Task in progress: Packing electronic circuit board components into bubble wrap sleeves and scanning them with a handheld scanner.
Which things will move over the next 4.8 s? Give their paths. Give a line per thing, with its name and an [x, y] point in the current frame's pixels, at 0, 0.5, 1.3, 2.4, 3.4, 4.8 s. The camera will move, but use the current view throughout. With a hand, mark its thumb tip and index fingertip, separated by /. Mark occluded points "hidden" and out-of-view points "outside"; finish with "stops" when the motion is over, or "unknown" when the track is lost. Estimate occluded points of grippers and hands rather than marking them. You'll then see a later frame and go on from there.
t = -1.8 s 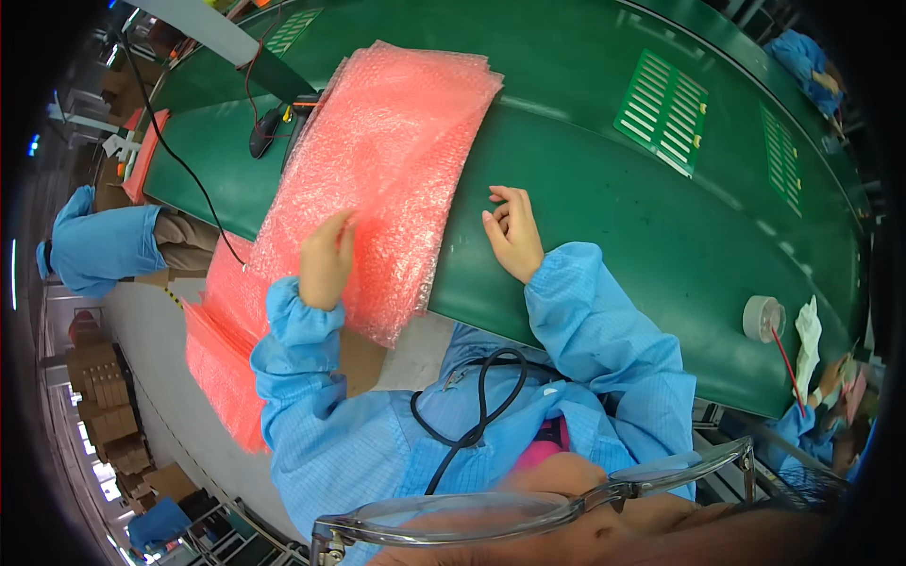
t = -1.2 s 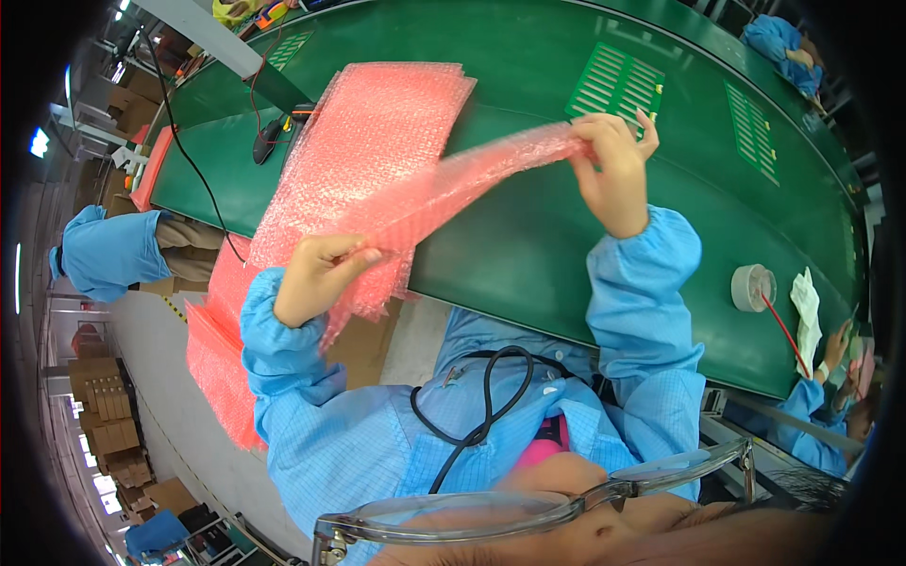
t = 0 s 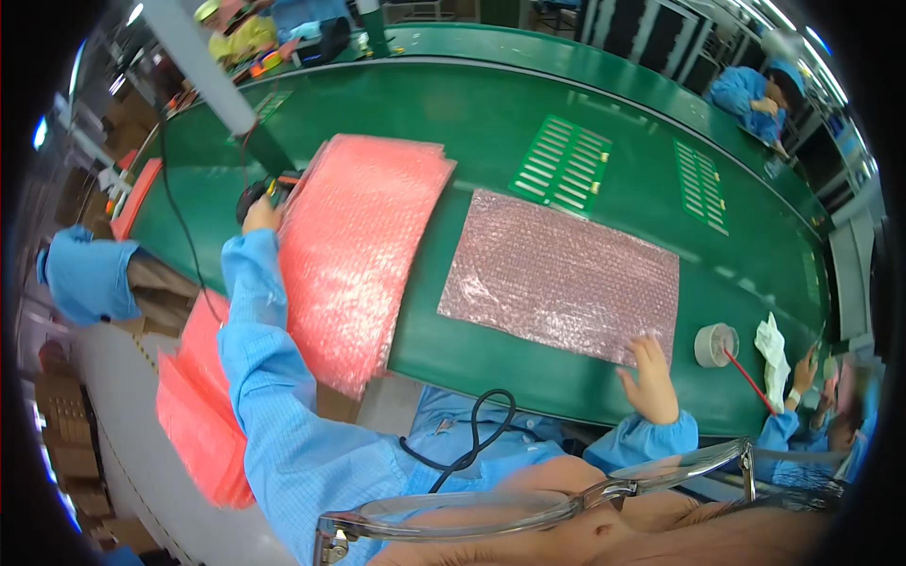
black and orange handheld barcode scanner: [275, 190] [272, 160] [493, 178] [361, 190] [370, 200] [370, 200]
pink bubble wrap sleeve: [562, 277] [586, 298] [586, 298] [586, 298] [586, 298] [574, 304]
green slotted circuit board: [563, 164] [563, 164] [563, 164] [516, 144] [602, 273] [663, 385]
left hand: [283, 203]/[270, 199] [268, 188]/[244, 192] [465, 192]/[466, 165] [354, 220]/[332, 208] [589, 338]/[592, 306] [565, 330]/[544, 332]
right hand: [626, 371]/[631, 346] [498, 369]/[501, 328] [541, 357]/[536, 327] [525, 165]/[536, 164] [640, 333]/[647, 311] [700, 366]/[693, 349]

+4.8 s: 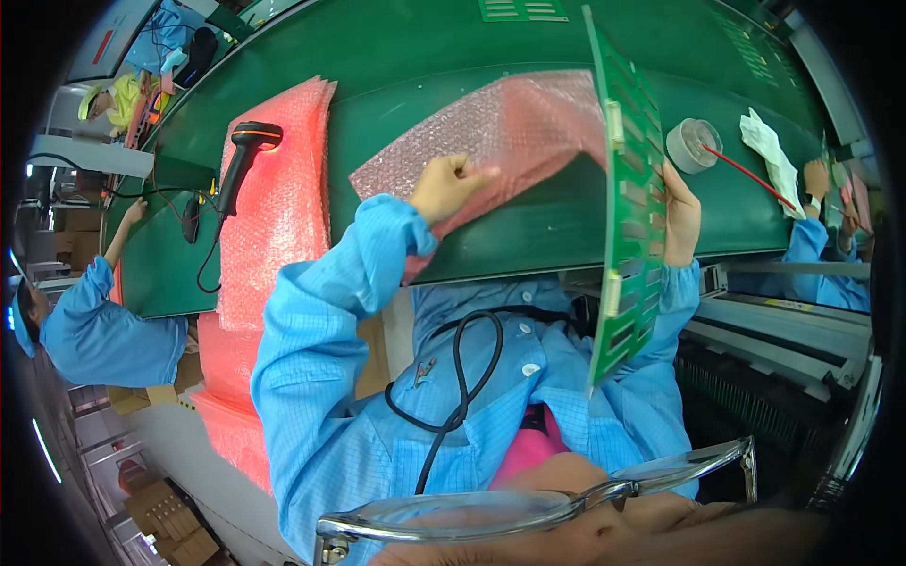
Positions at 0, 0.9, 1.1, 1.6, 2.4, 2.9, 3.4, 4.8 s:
pink bubble wrap sleeve: [488, 149] [476, 132] [469, 139] [466, 159] [457, 183] [458, 189] [454, 199] [462, 188]
green slotted circuit board: [627, 198] [567, 207] [563, 161] [465, 159] [430, 203] [438, 211] [428, 223] [444, 227]
left hand: [488, 178]/[468, 190] [474, 133]/[490, 115] [489, 161]/[512, 135] [531, 184]/[549, 152] [367, 244]/[382, 231] [384, 233]/[392, 221] [380, 236]/[390, 221] [387, 141]/[367, 137]
right hand: [670, 164]/[651, 147] [618, 145]/[608, 135] [605, 96]/[597, 95] [519, 152]/[507, 156] [521, 178]/[533, 167] [523, 182]/[522, 169] [509, 192]/[516, 177] [536, 114]/[545, 118]

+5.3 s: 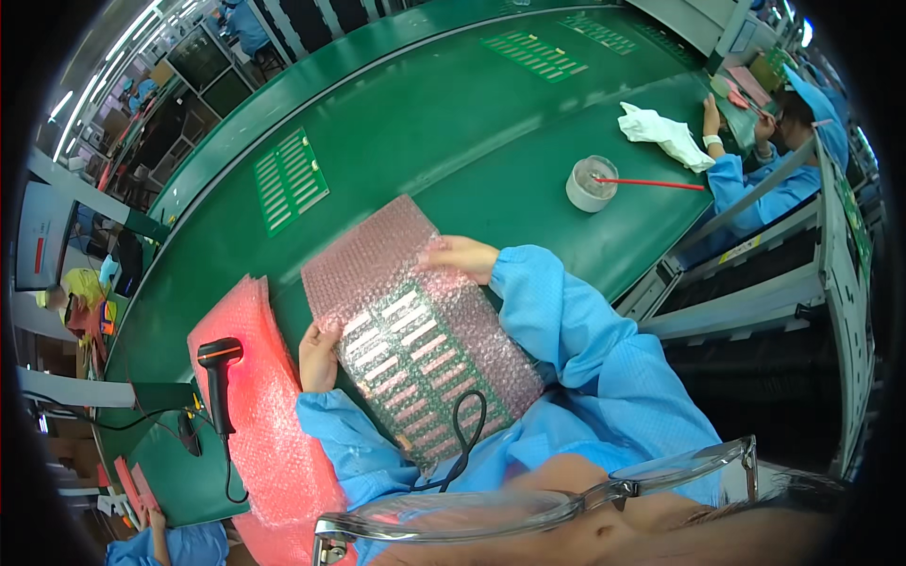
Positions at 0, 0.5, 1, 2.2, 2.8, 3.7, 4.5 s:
black and orange handheld barcode scanner: [218, 375] [218, 375] [218, 375] [218, 375] [177, 384] [257, 112] [416, 82]
pink bubble wrap sleeve: [413, 333] [440, 355] [441, 353] [411, 318] [406, 279] stops
pink bubble wrap sleeve: hidden hidden hidden [262, 425] [246, 406] [396, 331] [410, 307]
green slotted circuit board: [411, 371] [427, 376] [435, 362] [403, 327] [412, 305] stops
left hand: [332, 326]/[331, 314] [324, 339]/[338, 341] [387, 388]/[348, 356] [400, 472]/[378, 442] [197, 406]/[182, 414] [240, 160]/[222, 135] [388, 106]/[388, 81]
right hand: [425, 260]/[420, 256] [447, 275]/[436, 279] [456, 289]/[457, 264] [409, 296]/[393, 276] [227, 339]/[240, 338] [429, 285]/[421, 263] [424, 293]/[415, 271]

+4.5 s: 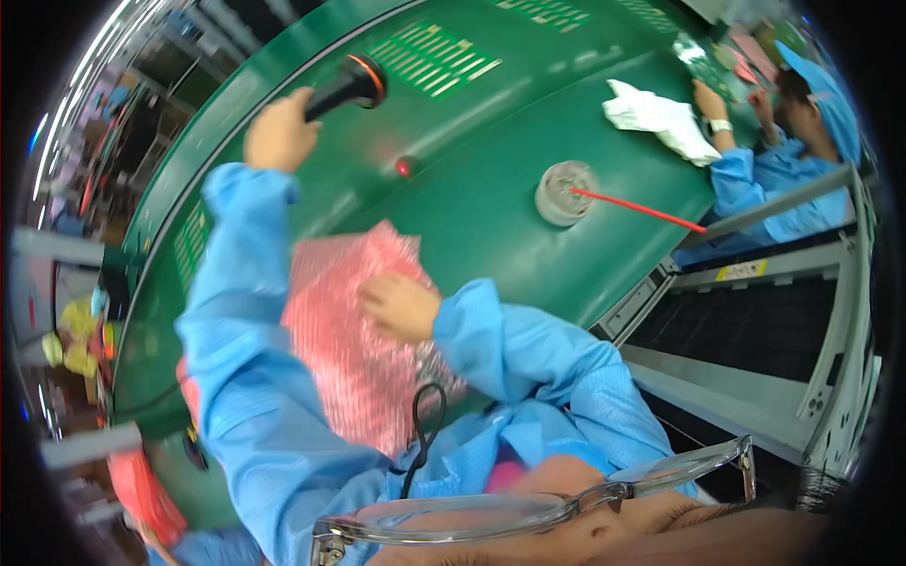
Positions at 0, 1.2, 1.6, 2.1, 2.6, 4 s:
black and orange handheld barcode scanner: [344, 86] [209, 433] stops
pink bubble wrap sleeve: [365, 340] [340, 353] [333, 377] [332, 377] [342, 408] [374, 417]
green slotted circuit board: [432, 59] [405, 76] [326, 115] [451, 347] [432, 380] [360, 452]
left hand: [312, 125]/[309, 94] [425, 386]/[398, 352] [380, 380]/[372, 373] [337, 333]/[333, 314] [350, 370]/[327, 321] [305, 411]/[304, 394]
right hand: [376, 328]/[364, 306] [436, 73]/[449, 68] [390, 91]/[388, 93] [523, 334]/[505, 307] [477, 336]/[459, 312] [459, 420]/[435, 411]

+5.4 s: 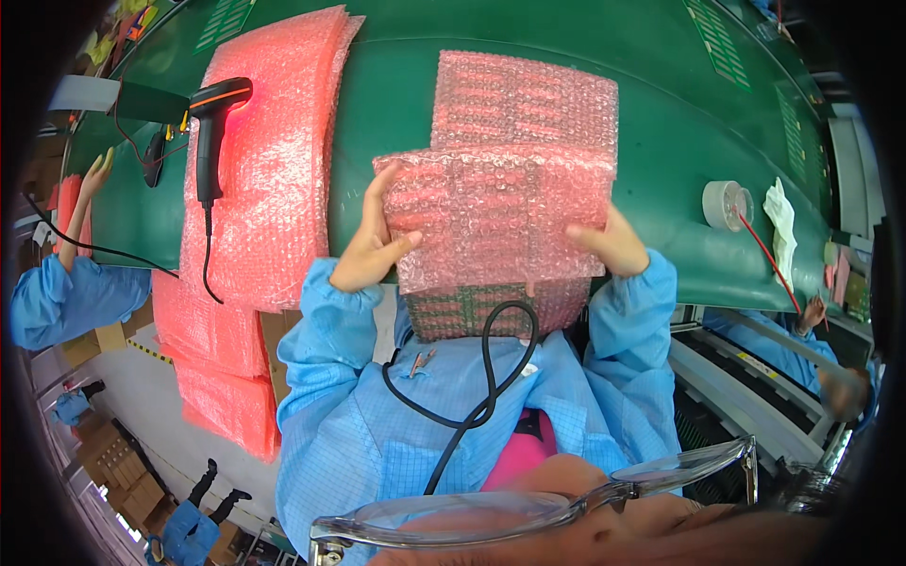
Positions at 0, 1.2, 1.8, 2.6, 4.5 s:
pink bubble wrap sleeve: [495, 233] [524, 158] [531, 148] stops
green slotted circuit board: [481, 248] [513, 158] [516, 143] stops
left hand: [420, 233]/[395, 166] [450, 160]/[478, 143] [378, 197]/[417, 150] unknown
right hand: [575, 224]/[568, 185] [604, 166]/[601, 161] [646, 173]/[629, 167] [618, 91]/[608, 87] [629, 93]/[620, 86]

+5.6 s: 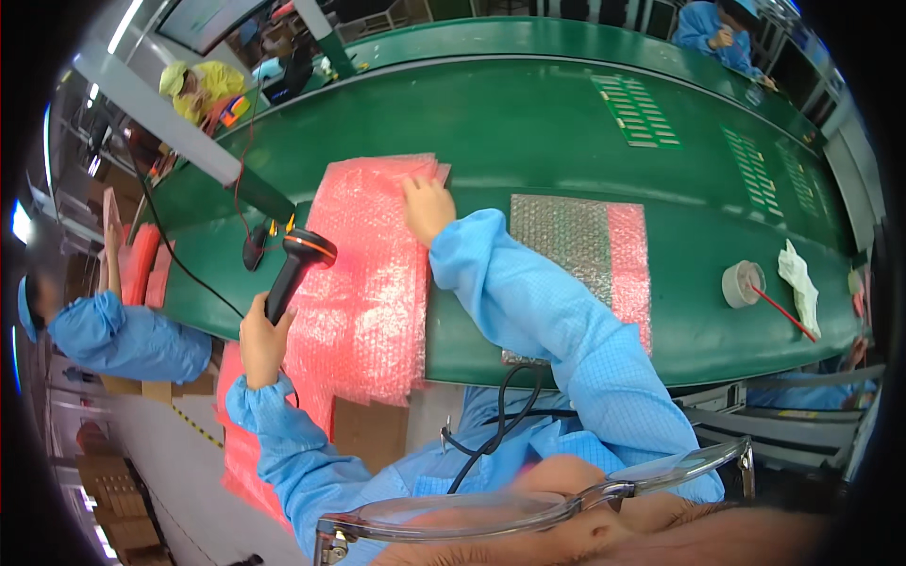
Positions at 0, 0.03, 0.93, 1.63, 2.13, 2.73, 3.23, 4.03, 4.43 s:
black and orange handheld barcode scanner: [296, 266] [295, 265] [350, 225] stops
pink bubble wrap sleeve: [361, 276] [362, 273] [548, 276] [532, 215] [561, 202] [528, 231] [526, 274] [574, 257] [594, 265]
green slotted circuit board: [634, 110] [634, 110] [634, 110] [619, 103] [625, 110] [639, 215] [618, 234] [716, 257] [709, 286]
left hand: [291, 309]/[270, 296] [290, 310]/[269, 297] [553, 259]/[511, 177] [491, 185]/[481, 143] [603, 227]/[605, 201] [489, 222]/[499, 216] [434, 298]/[446, 282] [509, 258]/[523, 261] [574, 267]/[584, 262]
right hand: [404, 198]/[415, 191] [398, 198]/[408, 190] [539, 194]/[547, 172] [589, 120]/[611, 118] [597, 128]/[600, 129] [601, 261]/[611, 258] [635, 209]/[659, 206] [748, 262]/[746, 253] [750, 277]/[742, 262]

